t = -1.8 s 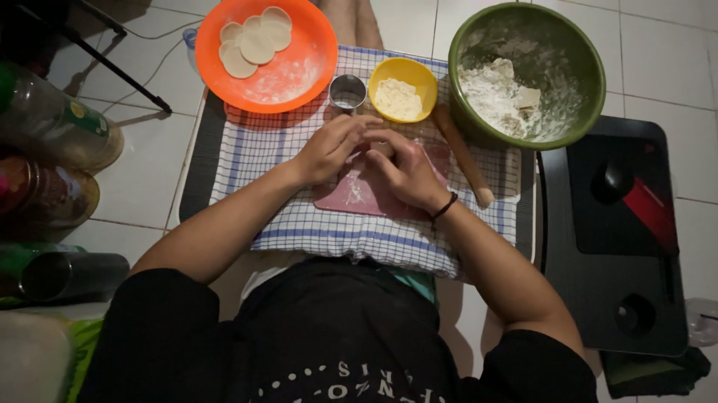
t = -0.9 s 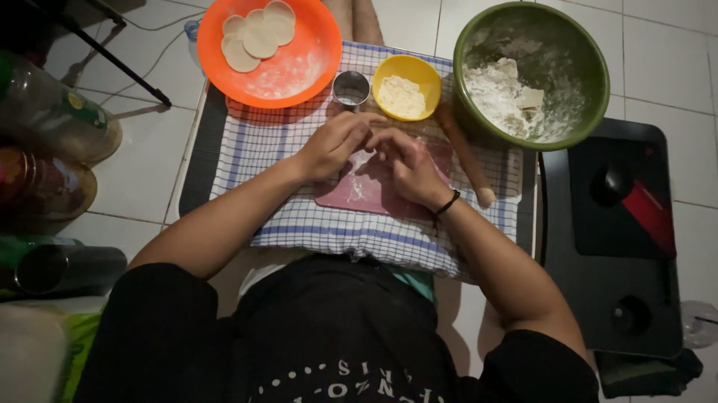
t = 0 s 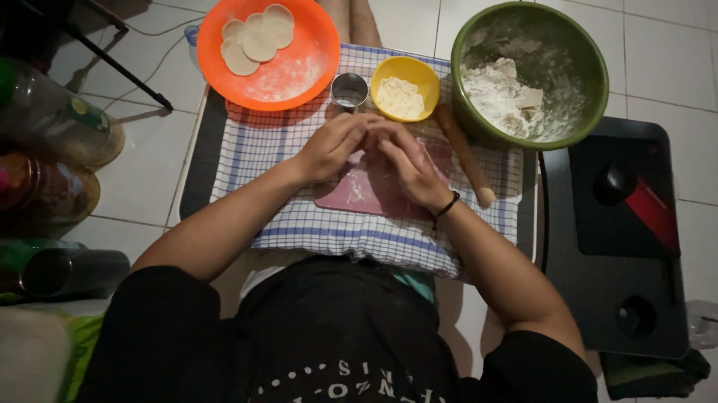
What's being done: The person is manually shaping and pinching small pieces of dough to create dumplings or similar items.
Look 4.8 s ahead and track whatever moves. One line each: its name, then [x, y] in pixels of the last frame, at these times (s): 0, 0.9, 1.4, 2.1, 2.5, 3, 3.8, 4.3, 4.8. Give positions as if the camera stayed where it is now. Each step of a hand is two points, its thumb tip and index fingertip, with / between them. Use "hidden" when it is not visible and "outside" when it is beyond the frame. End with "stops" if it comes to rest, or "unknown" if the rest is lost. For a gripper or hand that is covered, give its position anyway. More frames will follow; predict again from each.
small piece of white dough: hidden hidden hidden [376, 139] [384, 141] [379, 141] [406, 162] hidden hidden
right hand: [383, 145]/[367, 129] [376, 149]/[363, 128] [387, 150]/[366, 136] [381, 142]/[382, 162] [368, 152]/[371, 120] [389, 139]/[386, 106] [380, 147]/[384, 155] [379, 148]/[385, 101] [379, 148]/[384, 101]

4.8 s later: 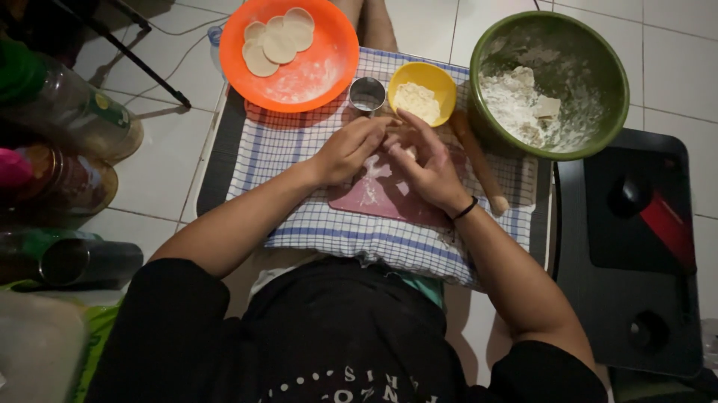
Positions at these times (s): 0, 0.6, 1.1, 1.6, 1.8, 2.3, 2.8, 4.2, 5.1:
small piece of white dough: hidden [413, 152] [392, 145] hidden hidden hidden hidden hidden [389, 142]
right hand: [393, 153]/[400, 107] [396, 150]/[403, 108] [400, 140]/[385, 118] [391, 147]/[390, 168] [393, 147]/[379, 150] [392, 155]/[382, 133] [394, 149]/[379, 128] [391, 146]/[380, 150] [394, 152]/[383, 155]

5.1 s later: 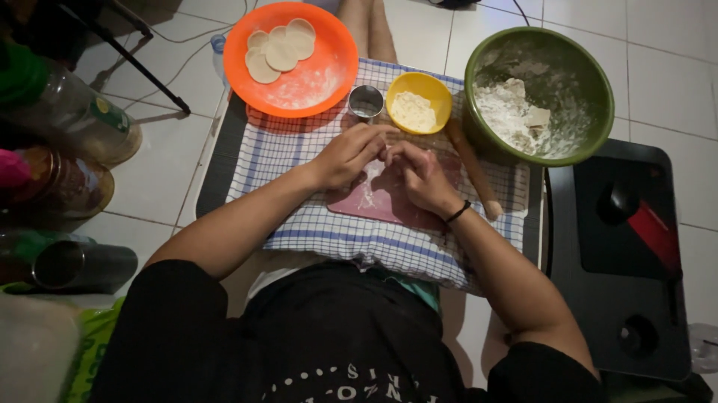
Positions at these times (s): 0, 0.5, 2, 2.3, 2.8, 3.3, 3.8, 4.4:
left hand: [377, 142]/[394, 131] [378, 142]/[395, 132] [375, 140]/[394, 131] [378, 141]/[394, 134] [378, 141]/[384, 151] [378, 141]/[392, 140] stops
right hand: [393, 160]/[383, 163] [387, 161]/[380, 144] [395, 154]/[381, 153] [393, 153]/[379, 151] [396, 155]/[381, 149] [380, 166]/[379, 149] [388, 162]/[382, 153] [389, 157]/[381, 155]

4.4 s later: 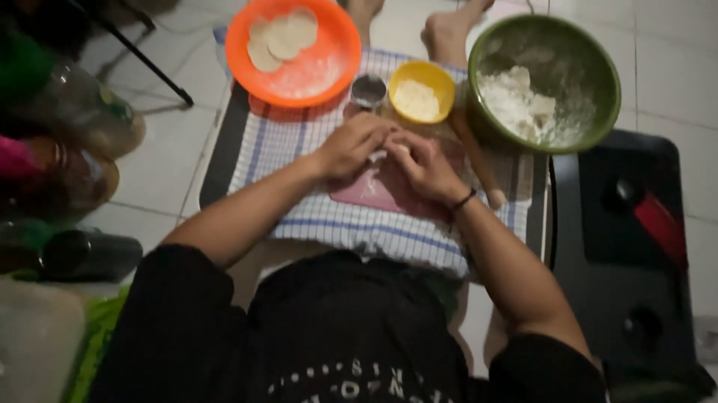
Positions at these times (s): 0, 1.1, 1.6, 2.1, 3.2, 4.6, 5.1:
left hand: [381, 132]/[396, 131] [385, 132]/[394, 140] [383, 135]/[388, 144] [383, 135]/[394, 136] [376, 129]/[392, 129] stops
right hand: [392, 150]/[384, 147] [385, 157]/[382, 147] [390, 158]/[381, 154] [385, 161]/[375, 154] [404, 132]/[395, 156] [385, 149]/[381, 146] [389, 146]/[378, 128]

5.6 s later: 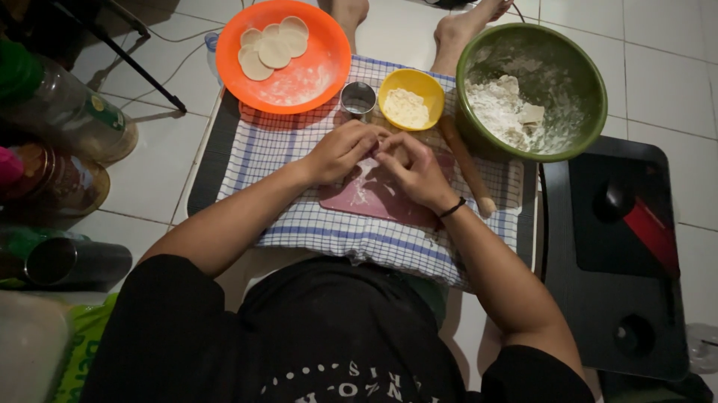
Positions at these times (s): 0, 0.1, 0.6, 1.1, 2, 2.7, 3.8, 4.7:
small piece of white dough: [402, 158] [402, 157] [401, 155] [400, 153] [388, 154] hidden [382, 162] [389, 148]
left hand: [371, 138]/[381, 142] [371, 138]/[379, 148] [371, 136]/[382, 142] [373, 140]/[386, 142] [374, 137]/[390, 131] [369, 136]/[386, 128] [370, 137]/[383, 139] [371, 138]/[380, 144]
right hand: [381, 160]/[382, 152] [375, 161]/[378, 149] [384, 150]/[370, 143] [383, 159]/[377, 143] [373, 164]/[371, 141] [383, 152]/[373, 147] [375, 173]/[375, 158] [374, 162]/[373, 130]

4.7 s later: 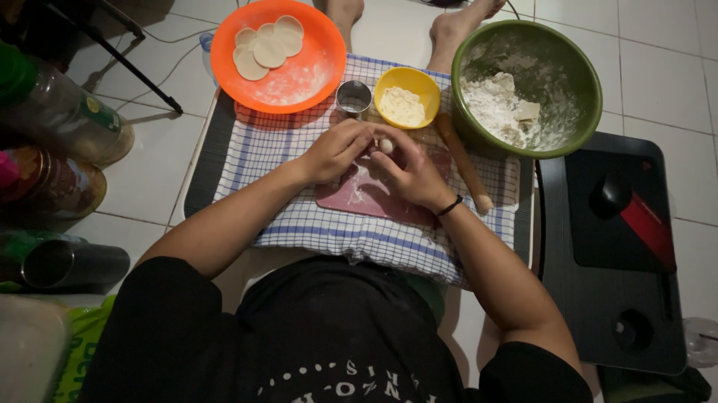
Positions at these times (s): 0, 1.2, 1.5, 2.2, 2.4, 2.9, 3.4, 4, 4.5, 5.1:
left hand: [368, 135]/[377, 141] [367, 136]/[383, 133] stops
right hand: [371, 159]/[369, 127] [387, 147]/[374, 143] [378, 157]/[376, 144] [376, 162]/[369, 145] [374, 163]/[367, 151] [372, 160]/[373, 144] [380, 157]/[370, 144] [379, 158]/[371, 148] stops

